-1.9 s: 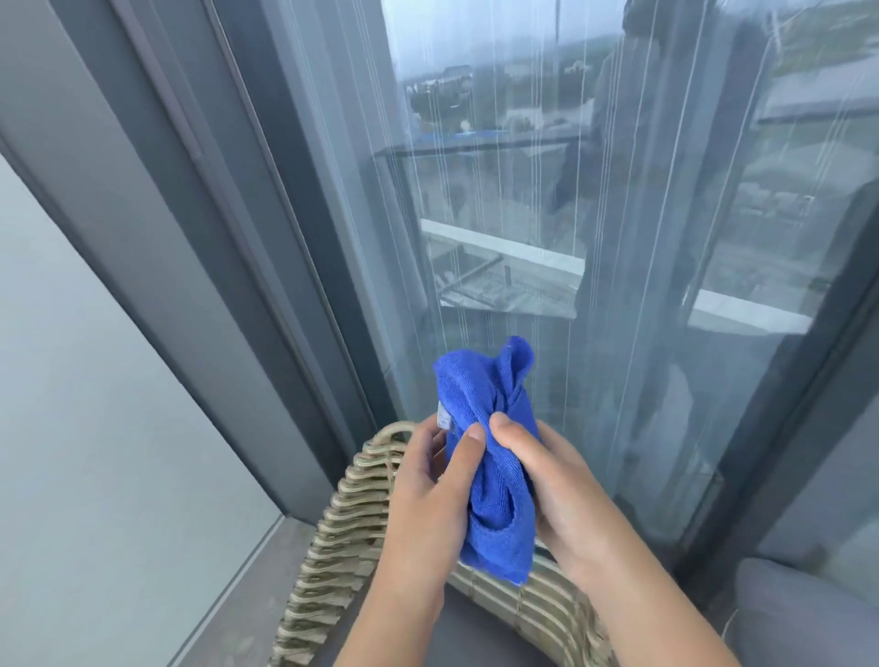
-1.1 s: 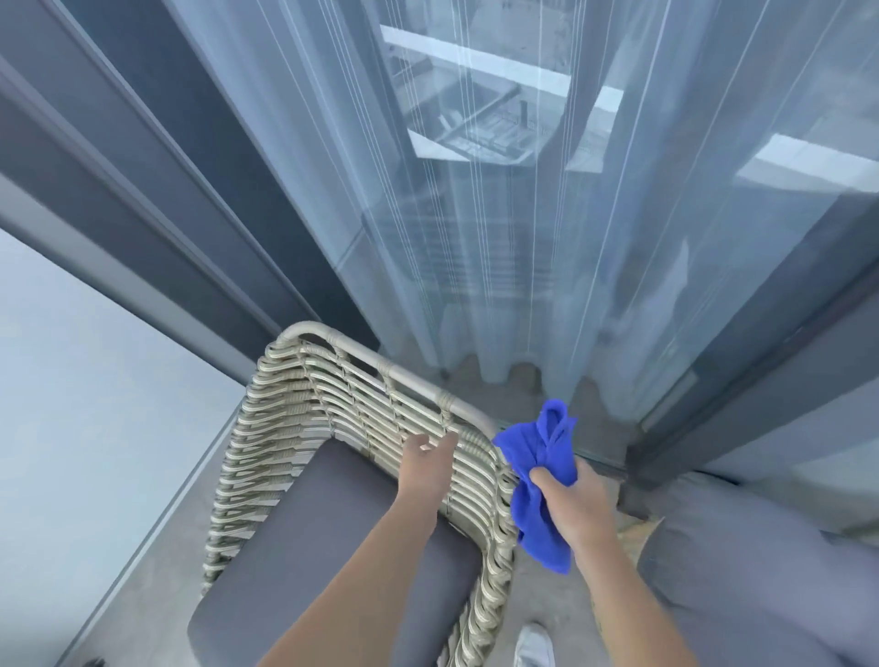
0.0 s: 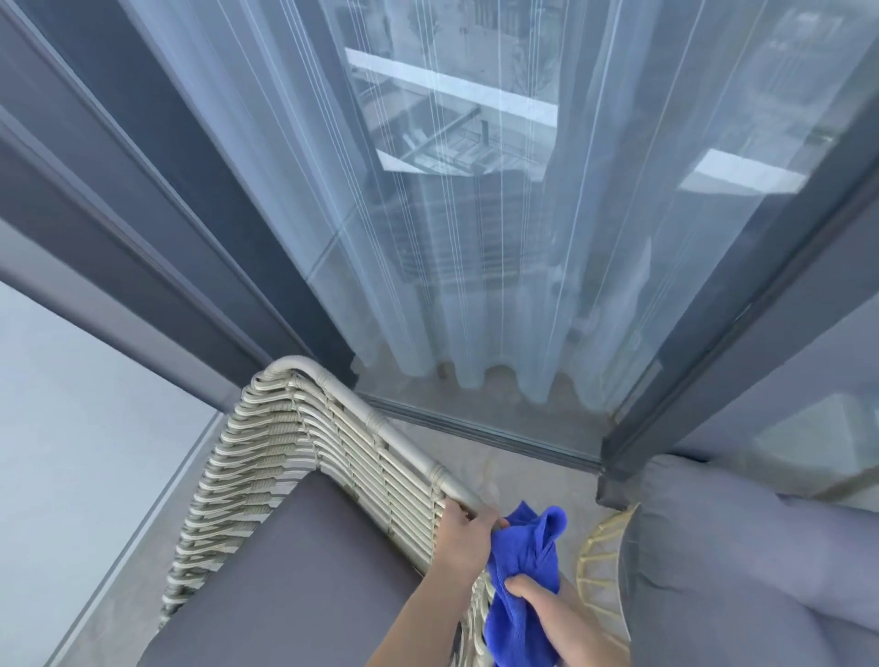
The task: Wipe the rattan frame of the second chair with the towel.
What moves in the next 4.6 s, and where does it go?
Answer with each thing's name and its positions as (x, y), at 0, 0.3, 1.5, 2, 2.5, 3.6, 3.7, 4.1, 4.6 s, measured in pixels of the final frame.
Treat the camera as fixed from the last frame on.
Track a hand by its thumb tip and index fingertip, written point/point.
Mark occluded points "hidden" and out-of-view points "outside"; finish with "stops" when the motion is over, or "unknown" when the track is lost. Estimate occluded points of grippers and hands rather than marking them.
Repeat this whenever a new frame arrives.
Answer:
blue towel: (523, 578) (565, 574) hidden (647, 515) (517, 532) outside outside outside (266, 537)
rattan chair with grey seat cushion: (323, 536) (320, 652) (320, 652) (320, 652) (336, 567) (222, 621) (192, 649) outside (137, 643)
left hand: (494, 517)/(488, 519) (437, 453)/(437, 435) unknown
right hand: (501, 592)/(501, 560) (546, 555)/(544, 548) unknown

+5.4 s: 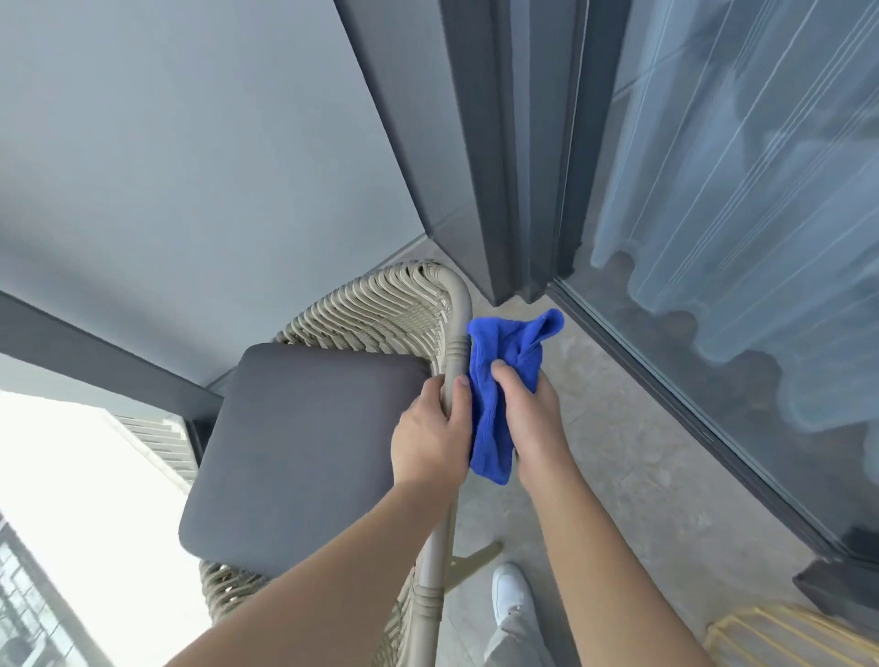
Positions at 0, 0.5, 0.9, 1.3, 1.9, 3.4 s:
blue towel: (500, 385) (464, 387) (460, 389) (418, 401) (374, 391) (394, 385)
rattan chair with grey seat cushion: (350, 447) (332, 500) (334, 518) (314, 491) (275, 457) (306, 493)
left hand: (459, 377)/(464, 401) (443, 510)/(426, 485) (438, 593)/(429, 505) (377, 580)/(380, 515) (321, 507)/(319, 523) (382, 478)/(386, 452)
right hand: (493, 367)/(489, 365) (427, 398)/(448, 388) (424, 406)/(444, 390) (387, 408)/(405, 387) (373, 371)/(367, 367) (380, 389)/(389, 372)

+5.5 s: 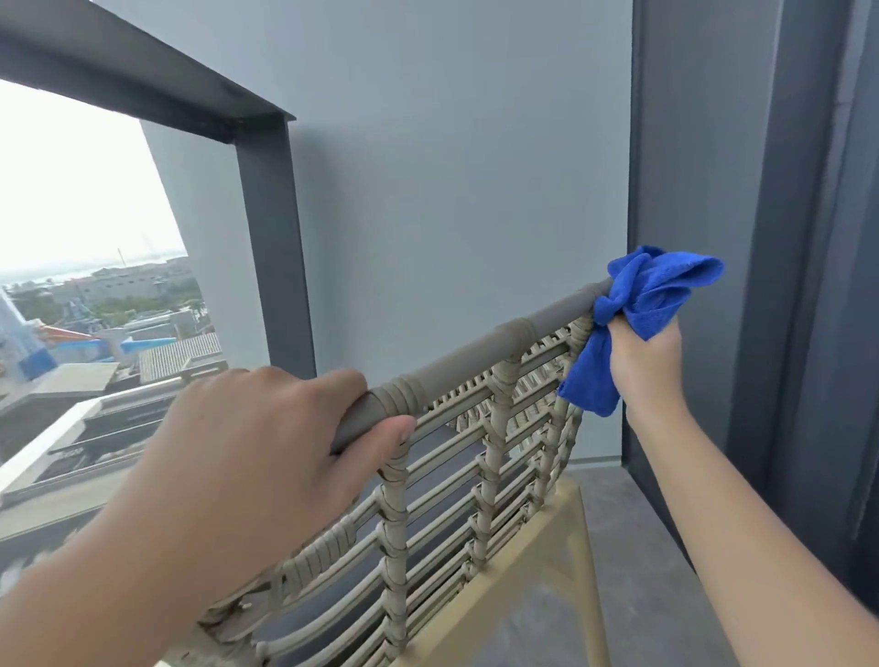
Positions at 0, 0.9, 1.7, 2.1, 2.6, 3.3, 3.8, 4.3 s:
blue towel: (632, 314) (573, 286) (492, 313) (438, 336) (582, 323) (575, 305) (563, 316) (550, 318)
rattan chair with grey seat cushion: (439, 509) (418, 430) (383, 460) (366, 471) (412, 434) (441, 410) (430, 421) (419, 431)
left hand: (402, 416)/(320, 452) (432, 297)/(433, 332) (430, 254)/(440, 294) (423, 246)/(412, 309) (440, 304)/(432, 320) (465, 297)/(447, 318) stops
right hand: (604, 309)/(615, 296) (550, 289)/(561, 284) (460, 324)/(484, 303) (407, 365)/(436, 329) (561, 322)/(571, 305) (563, 287)/(562, 299) (553, 310)/(554, 311) (526, 322)/(530, 309)

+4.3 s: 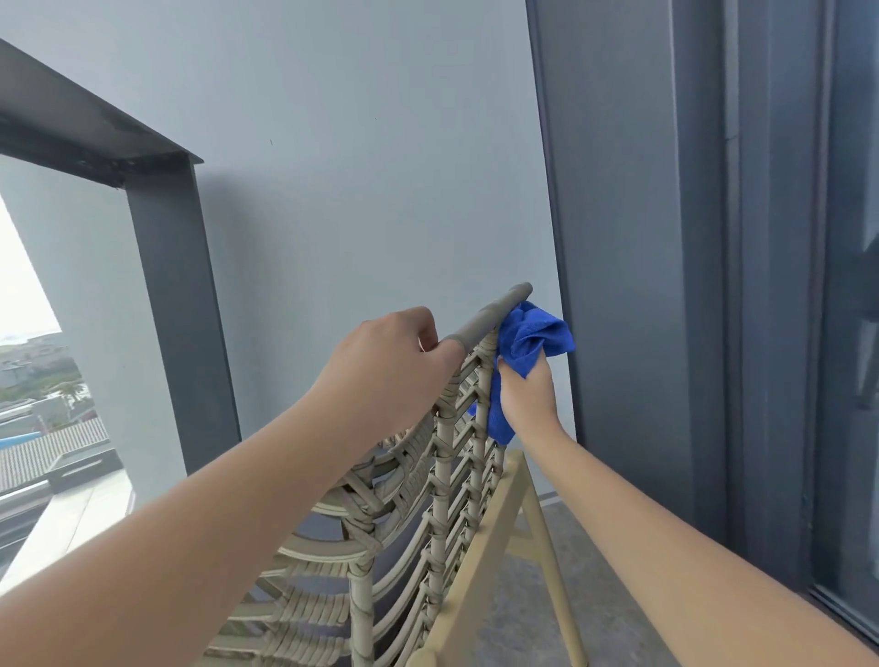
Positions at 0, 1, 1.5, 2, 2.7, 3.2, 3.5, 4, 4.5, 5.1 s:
blue towel: (525, 351) (503, 405) (472, 453) (541, 426) (531, 362) (531, 381) (532, 384) (518, 397) (500, 431) (502, 456)
rattan chair with grey seat cushion: (405, 509) (378, 554) (362, 576) (378, 546) (421, 477) (413, 500) (406, 511) (396, 545) (379, 547) (385, 539)
left hand: (454, 336)/(436, 358) (456, 331)/(434, 353) (464, 331)/(431, 359) (444, 353)/(425, 368) (450, 351)/(434, 364) (454, 349)/(439, 364) (458, 342)/(437, 358) (457, 345)/(437, 356) (452, 346)/(433, 356) (456, 352)/(439, 363)
right hand: (500, 357)/(501, 343) (467, 427)/(480, 408) (418, 487)/(444, 455) (524, 432)/(543, 422) (518, 365)/(517, 368) (517, 392)/(520, 388) (527, 395)/(527, 384) (502, 411)/(503, 401) (481, 439)/(486, 432) (468, 479)/(481, 458)

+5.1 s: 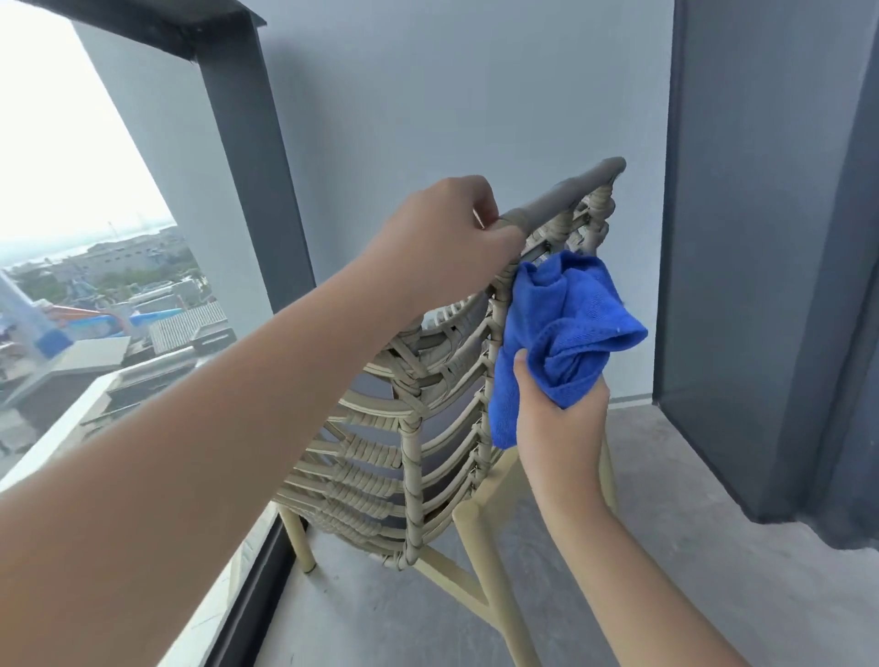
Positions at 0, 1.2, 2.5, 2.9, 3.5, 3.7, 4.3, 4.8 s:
blue towel: (556, 337) (490, 405) hidden (594, 311) (573, 318) (574, 324) (546, 349) (538, 384)
rattan chair with grey seat cushion: (433, 399) (443, 380) (480, 340) (469, 361) (463, 392) (459, 398) (446, 398) (435, 397)
left hand: (515, 220)/(496, 233) (515, 236)/(498, 238) (516, 211)/(497, 238) (524, 218)/(500, 238) (517, 239)/(497, 238) (518, 239)/(497, 235) (517, 235)/(493, 228) (515, 232)/(491, 222)
right hand: (518, 356)/(534, 337) (440, 433)/(479, 379) unknown

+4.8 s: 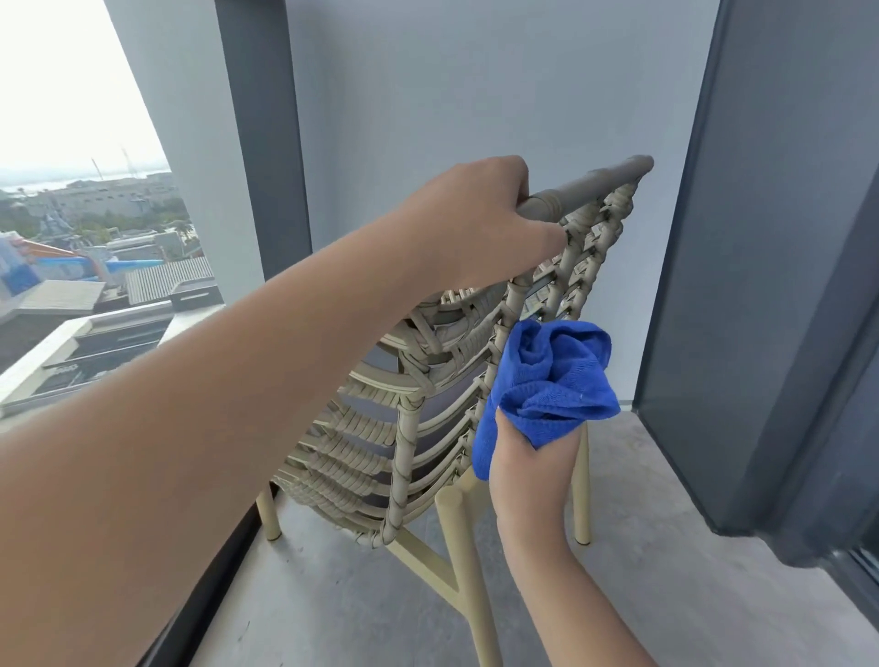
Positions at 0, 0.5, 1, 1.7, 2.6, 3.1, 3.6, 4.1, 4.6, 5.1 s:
blue towel: (543, 385) (470, 439) (569, 434) (613, 341) (585, 346) (559, 378) (540, 401) (500, 442) (438, 500) (431, 533)
rattan chair with grey seat cushion: (439, 385) (436, 377) (448, 391) (505, 359) (478, 368) (461, 395) (455, 394) (443, 402) stops
left hand: (549, 224)/(523, 210) (538, 230)/(518, 209) (487, 240)/(485, 223) (523, 265)/(502, 239) (516, 245)/(500, 224) (505, 241)/(493, 220) (501, 237)/(489, 212) (505, 230)/(496, 207) (501, 227)/(495, 209) (494, 237)/(499, 220)
right hand: (506, 396)/(543, 358) (414, 453)/(449, 407) (544, 447)/(561, 417) (607, 335)/(626, 337) (573, 347)/(579, 343) (547, 376)/(557, 374) (533, 400)/(545, 390) (492, 440)/(503, 434) (423, 494)/(450, 453) (412, 533)/(436, 481)

